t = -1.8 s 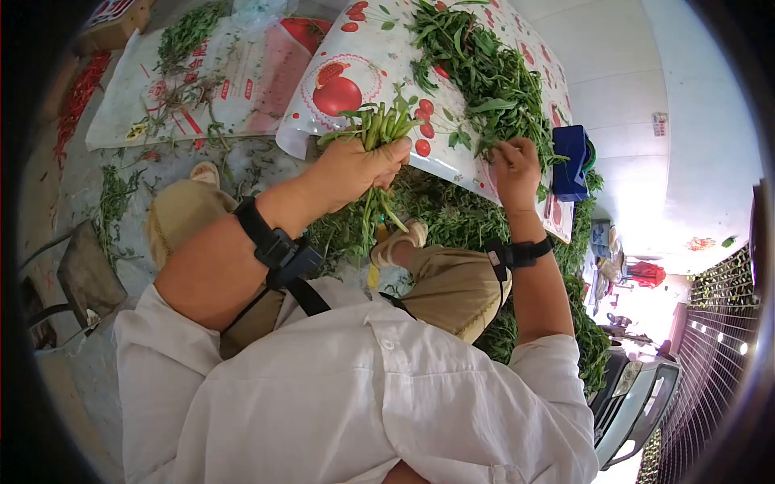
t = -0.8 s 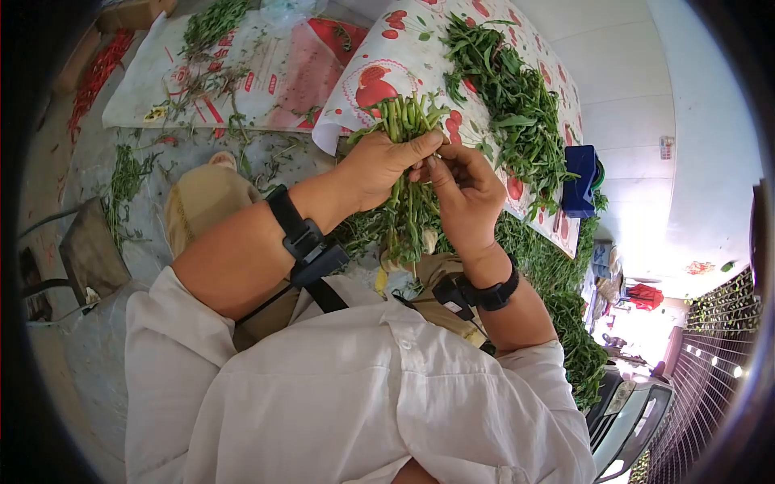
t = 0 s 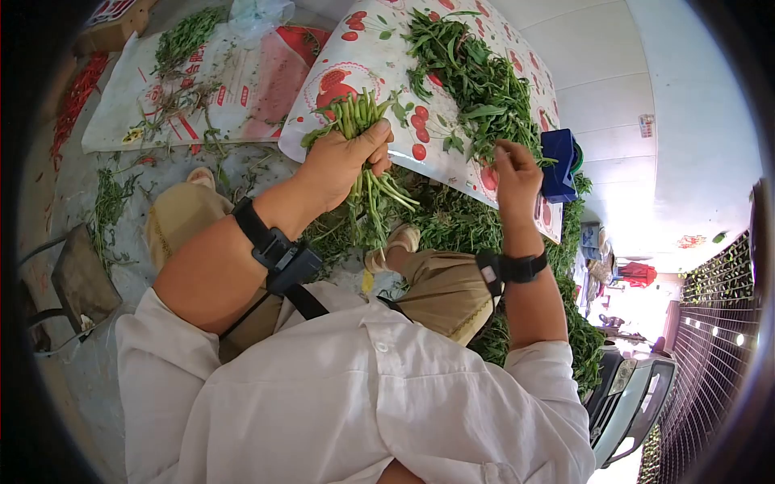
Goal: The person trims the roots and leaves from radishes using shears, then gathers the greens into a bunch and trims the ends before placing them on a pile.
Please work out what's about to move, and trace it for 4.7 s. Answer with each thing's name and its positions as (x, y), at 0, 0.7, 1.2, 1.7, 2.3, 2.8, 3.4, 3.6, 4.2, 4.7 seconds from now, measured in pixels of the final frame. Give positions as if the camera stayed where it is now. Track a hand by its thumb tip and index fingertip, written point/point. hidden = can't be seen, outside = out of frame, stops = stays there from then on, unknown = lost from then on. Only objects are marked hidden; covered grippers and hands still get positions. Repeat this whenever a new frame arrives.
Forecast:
thick leafy green stem: hidden (502, 115) (547, 108) (577, 110) (569, 53) (575, 111) (389, 171) (386, 176) (374, 185) hidden
left hand: (386, 120)/(384, 147) (404, 134)/(394, 156) (403, 138)/(394, 159) (401, 134)/(388, 158) (402, 134)/(386, 160) (392, 120)/(387, 144) (390, 123)/(406, 122) (397, 134)/(409, 130) (405, 153)/(409, 159) (403, 143)/(406, 155)
right hand: (497, 152)/(497, 144) (512, 122)/(512, 108) (568, 111)/(577, 104) (622, 102)/(622, 102) (614, 92)/(615, 85) (641, 120)/(647, 106) (410, 126)/(410, 102) (410, 123)/(408, 100) (402, 137)/(398, 113) (470, 112)/(471, 97)

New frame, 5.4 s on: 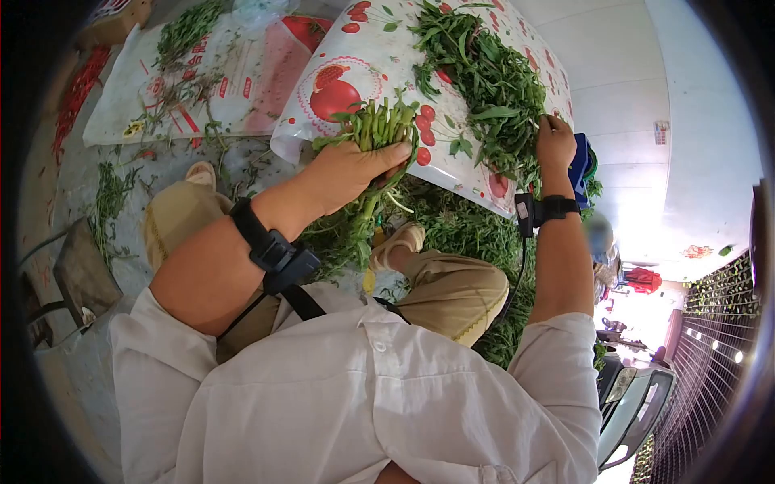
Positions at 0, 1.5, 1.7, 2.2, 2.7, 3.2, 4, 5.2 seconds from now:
bunch of green stems: (369, 167) (357, 173) (358, 172) (361, 167) (362, 170) (356, 175) stops
leafy green stem: (533, 125) (386, 200) (376, 206) hidden hidden hidden hidden hidden
slender leafy green stem: hidden hidden hidden (531, 108) (536, 103) (545, 99) (403, 165) hidden
left hand: (403, 147)/(400, 164) (391, 133)/(402, 134) (390, 131)/(404, 140) (395, 146)/(387, 167) (404, 145)/(389, 170) (400, 145)/(385, 174) (388, 141)/(399, 150) (398, 144)/(393, 173)
right hand: (543, 118)/(547, 117) (389, 190)/(395, 191) (411, 178)/(415, 181) (537, 106)/(539, 103) (557, 111)/(556, 92) (556, 156)/(555, 97) (410, 178)/(412, 153) (514, 118)/(515, 107)

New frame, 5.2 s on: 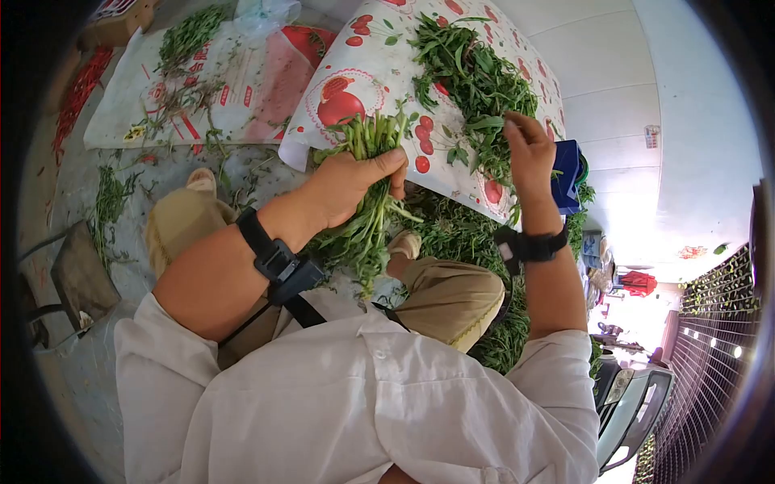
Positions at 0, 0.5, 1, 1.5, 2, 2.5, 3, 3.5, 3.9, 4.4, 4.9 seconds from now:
bunch of green stems: (368, 181) (371, 184) (371, 183) (363, 181) (359, 175) (356, 170) (358, 173) (373, 182) stops
long pale green stem: hidden (487, 87) (525, 104) (522, 130) (403, 174) (391, 182) (383, 184) hidden hidden hidden hidden
left hand: (404, 151)/(398, 179) (413, 164)/(392, 190) (410, 158)/(395, 189) (396, 142)/(397, 168) (373, 115)/(397, 128) (367, 115)/(382, 124) (377, 123)/(385, 139) (408, 163)/(419, 161) (407, 163)/(416, 152) (409, 168)/(417, 154) (413, 171)/(411, 183)
right hand: (508, 127)/(509, 117) (495, 93)/(493, 78) (555, 137)/(558, 123) (536, 213)/(537, 197) (437, 258)/(433, 249) (429, 265)/(423, 255) (444, 254)/(438, 241) (418, 148)/(403, 152) (418, 151)/(413, 148) (420, 146)/(412, 132) (421, 152)/(412, 133)

